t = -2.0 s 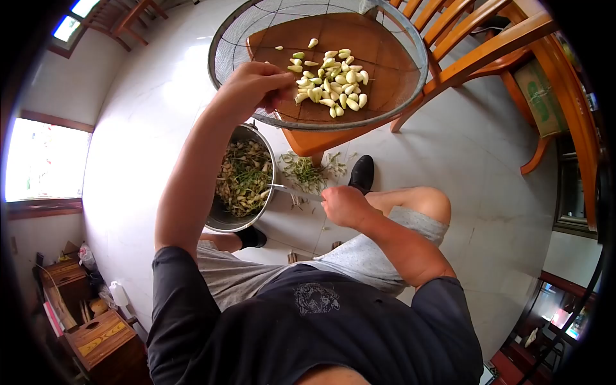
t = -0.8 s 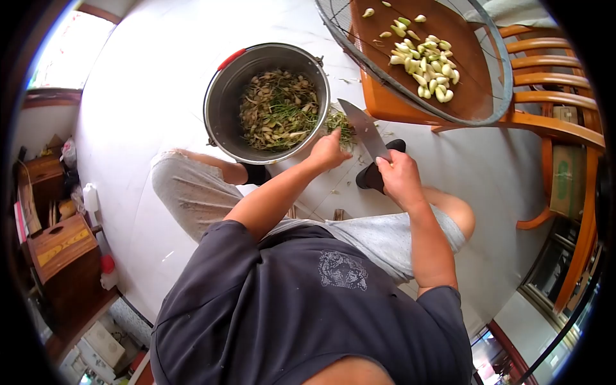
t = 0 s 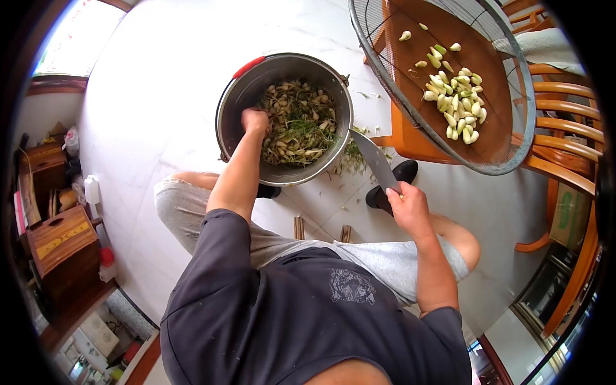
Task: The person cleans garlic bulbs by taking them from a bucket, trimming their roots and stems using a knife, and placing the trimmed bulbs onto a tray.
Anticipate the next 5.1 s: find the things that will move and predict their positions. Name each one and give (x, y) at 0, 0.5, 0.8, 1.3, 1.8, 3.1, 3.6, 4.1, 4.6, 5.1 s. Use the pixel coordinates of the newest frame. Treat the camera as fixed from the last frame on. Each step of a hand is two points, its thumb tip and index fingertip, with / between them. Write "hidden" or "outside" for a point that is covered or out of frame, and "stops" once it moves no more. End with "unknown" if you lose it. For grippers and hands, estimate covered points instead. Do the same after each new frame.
kitchen knife: (379, 167) (377, 168) (384, 174) (369, 179) (400, 181) (375, 190) (375, 190) (396, 176) (398, 176) (371, 193)
garlic bulb with curved pale stem: hidden (279, 113) (329, 147) (366, 177) (362, 183) hidden hidden (368, 177) (367, 172) (396, 161)
left hand: (265, 107)/(263, 111) (280, 113)/(284, 111) (333, 153)/(330, 147) (363, 176)/(363, 180) (365, 181)/(371, 176) (358, 178)/(361, 166) (358, 176)/(359, 164) (361, 179)/(355, 175) (360, 176)/(357, 169) (360, 175)/(361, 168)
right hand: (390, 191)/(395, 194) (390, 196)/(393, 196) (398, 203)/(397, 195) (394, 207)/(395, 197) (410, 207)/(411, 211) (398, 209)/(401, 205) (399, 209)/(400, 203) (407, 204)/(406, 203) (408, 207)/(407, 199) (397, 209)/(402, 198)

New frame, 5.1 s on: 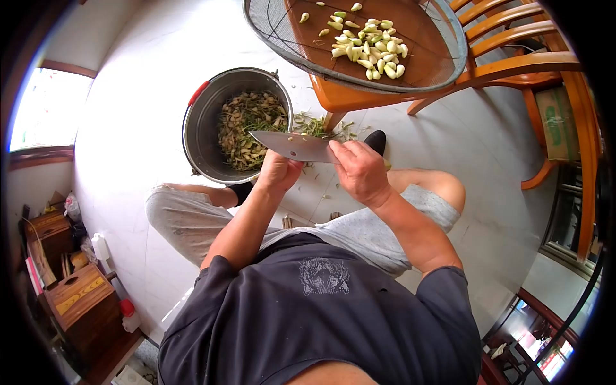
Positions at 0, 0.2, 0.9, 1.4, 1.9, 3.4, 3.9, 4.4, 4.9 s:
kitchen knife: (303, 148) (303, 149) (327, 147) (323, 142) (311, 140) (339, 141) (318, 125) (303, 142) (302, 146)
garlic bulb with curved pale stem: (310, 111) (316, 100) (342, 55) hidden hidden hidden hidden hidden hidden
small pale garlic bulb: hidden hidden hidden hidden hidden (300, 138) (292, 134) (297, 148) (303, 126)
left hand: (294, 140)/(295, 136) (294, 141)/(295, 136) (333, 38)/(331, 44) (226, 118)/(225, 123) (229, 108)/(229, 112) (298, 140)/(299, 132) (286, 135)/(287, 131) (297, 139)/(299, 136) (299, 140)/(301, 136)
right hand: (336, 156)/(334, 144) (337, 157)/(334, 144) (351, 162)/(355, 165) (347, 157)/(351, 158) (334, 153)/(337, 153) (362, 159)/(364, 163) (339, 149)/(338, 146) (337, 157)/(333, 145) (335, 157)/(331, 145)

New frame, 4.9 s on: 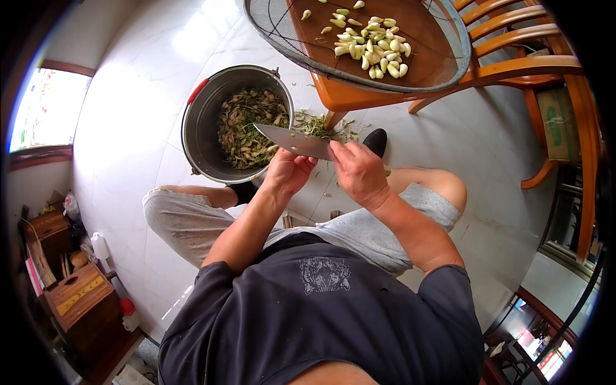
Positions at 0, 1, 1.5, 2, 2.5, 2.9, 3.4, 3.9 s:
kitchen knife: (304, 145) (331, 141) (327, 138) (309, 137) (304, 136) (292, 127) (295, 139) (316, 138)
small pale garlic bulb: (305, 125) (323, 69) (357, 78) hidden hidden hidden hidden hidden
garlic bulb with long green stem: hidden hidden hidden hidden (220, 120) (252, 130) (287, 146) (290, 149)
left hand: (301, 140)/(303, 135) (303, 62)/(318, 66) (226, 108)/(227, 112) (235, 118)/(231, 117) (217, 118)/(220, 120) (245, 131)/(251, 127) (280, 141)/(285, 142) (280, 149)/(290, 144)
right hand: (338, 156)/(335, 144) (350, 157)/(355, 161) (348, 156)/(353, 159) (331, 151)/(334, 150) (330, 152)/(335, 153) (321, 149)/(318, 141) (332, 155)/(325, 142) (346, 158)/(346, 155)

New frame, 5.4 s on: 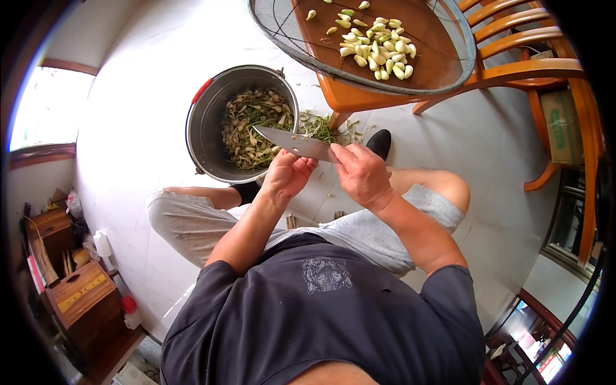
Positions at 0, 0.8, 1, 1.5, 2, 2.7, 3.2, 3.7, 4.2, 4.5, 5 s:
kitchen knife: (304, 146) (304, 150) (313, 141) (329, 136) (331, 138) (313, 135) (297, 151) (303, 152) (330, 134) (322, 126) (306, 146)
garlic bulb with long green stem: hidden hidden (303, 144) (294, 125) hidden hidden hidden hidden hidden hidden hidden
plump garlic bulb: hidden hidden hidden hidden hidden (242, 129) (255, 131) (273, 135) (297, 141) (294, 135) (299, 153)
left hand: (300, 143)/(302, 139) (300, 147)/(300, 137) (302, 144)/(302, 136) (286, 126)/(299, 122) (246, 87)/(241, 98) (246, 133)/(245, 130) (295, 154)/(295, 161) (303, 154)/(301, 163) (300, 144)/(304, 138) (295, 134)/(293, 132) (303, 150)/(305, 137)
right hand: (340, 161)/(334, 146) (341, 166)/(334, 147) (347, 162)/(343, 148) (350, 156)/(353, 158) (351, 156)/(356, 159) (338, 154)/(338, 151) (333, 159)/(328, 146) (337, 162)/(334, 153) (351, 153)/(357, 157) (344, 150)/(344, 144) (340, 160)/(334, 145)

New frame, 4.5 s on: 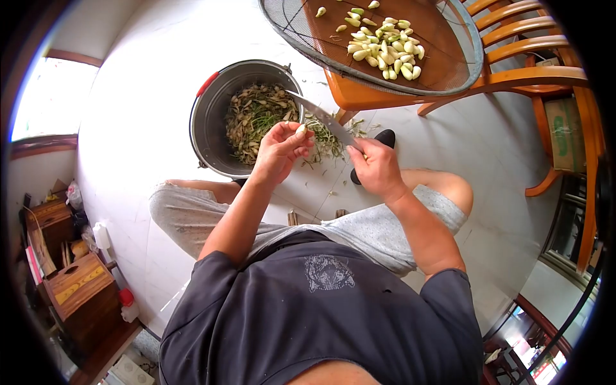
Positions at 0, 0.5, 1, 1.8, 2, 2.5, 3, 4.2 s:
kitchen knife: (329, 123) (313, 142) (315, 142) (331, 136) (345, 138) (335, 144) (329, 144) (301, 137)
plump garlic bulb: (300, 131) (304, 149) (305, 149) (315, 139) (314, 141) (306, 86) (297, 31) (297, 31)
left hand: (301, 130)/(300, 128) (308, 146)/(311, 133) (313, 144)/(313, 135) (312, 142)/(312, 135) (312, 144)/(311, 133) (357, 31)/(354, 28) (241, 127)/(238, 126) (302, 144)/(303, 148)
right hand: (350, 147)/(351, 141) (346, 157)/(341, 142) (347, 159)/(341, 142) (357, 156)/(358, 153) (364, 158)/(370, 163) (357, 160)/(363, 164) (352, 160)/(357, 162) (340, 157)/(335, 146)

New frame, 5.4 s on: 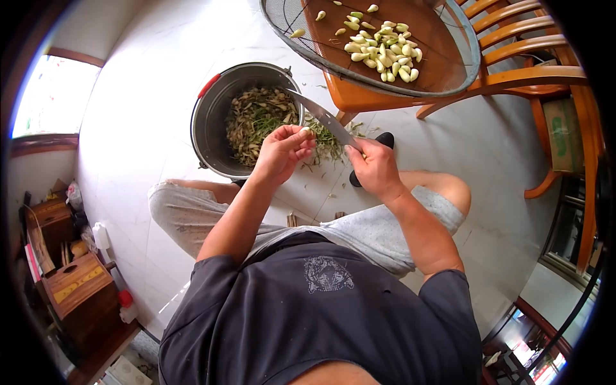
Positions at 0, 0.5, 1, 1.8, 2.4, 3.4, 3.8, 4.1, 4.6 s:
kitchen knife: (327, 120) (311, 133) (328, 133) (339, 141) (323, 139) (314, 142) (323, 144) (319, 142) (314, 131)
small white garlic bulb: (306, 131) (313, 140) (314, 136) (356, 67) stops
left hand: (304, 130)/(303, 132) (311, 138)/(310, 135) (311, 137)/(310, 131) (243, 88)/(245, 94) (239, 121)/(237, 119) (225, 115)/(224, 115) (233, 128)/(236, 117) (233, 132)/(235, 125) (217, 123)/(214, 127)
right hand: (350, 148)/(350, 146) (344, 154)/(341, 143) (354, 154)/(353, 150) (360, 158)/(363, 160) (344, 153)/(348, 155) (340, 156)/(341, 154) (345, 157)/(347, 154) (342, 154)/(342, 152) (338, 149)/(339, 147)

